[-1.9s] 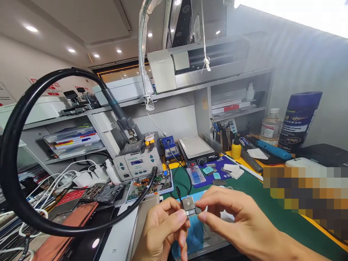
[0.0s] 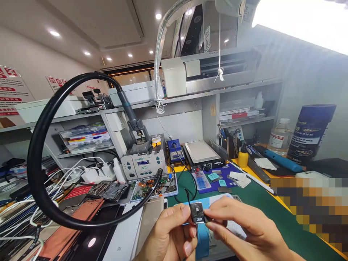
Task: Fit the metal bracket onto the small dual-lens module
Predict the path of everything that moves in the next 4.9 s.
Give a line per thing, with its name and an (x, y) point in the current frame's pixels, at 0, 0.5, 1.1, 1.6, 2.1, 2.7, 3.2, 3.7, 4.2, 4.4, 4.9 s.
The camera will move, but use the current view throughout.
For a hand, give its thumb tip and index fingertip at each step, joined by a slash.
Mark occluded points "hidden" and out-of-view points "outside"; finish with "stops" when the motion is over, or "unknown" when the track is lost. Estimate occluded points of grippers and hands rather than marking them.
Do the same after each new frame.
small dual-lens module with metal bracket: (197, 213) (198, 212) (197, 202) (197, 207) (194, 211) (207, 224) (208, 221) (210, 229) (212, 234) (207, 228) (198, 219)
left hand: (189, 204)/(192, 222) (189, 206)/(190, 223) (200, 221)/(192, 198) (199, 219)/(193, 200) (196, 221)/(192, 206) (200, 235)/(205, 216) (198, 231)/(204, 216) (200, 238)/(207, 223) (206, 243)/(213, 233) (206, 236)/(209, 226) (200, 229)/(204, 219)
right hand: (214, 224)/(205, 218) (214, 225)/(208, 217) (213, 221)/(204, 213) (214, 222)/(204, 216) (214, 210)/(209, 209) (209, 207)/(209, 215) (207, 208)/(212, 214) (206, 210)/(207, 214) (209, 216)/(214, 227) (203, 208)/(206, 217) (196, 199)/(195, 205)

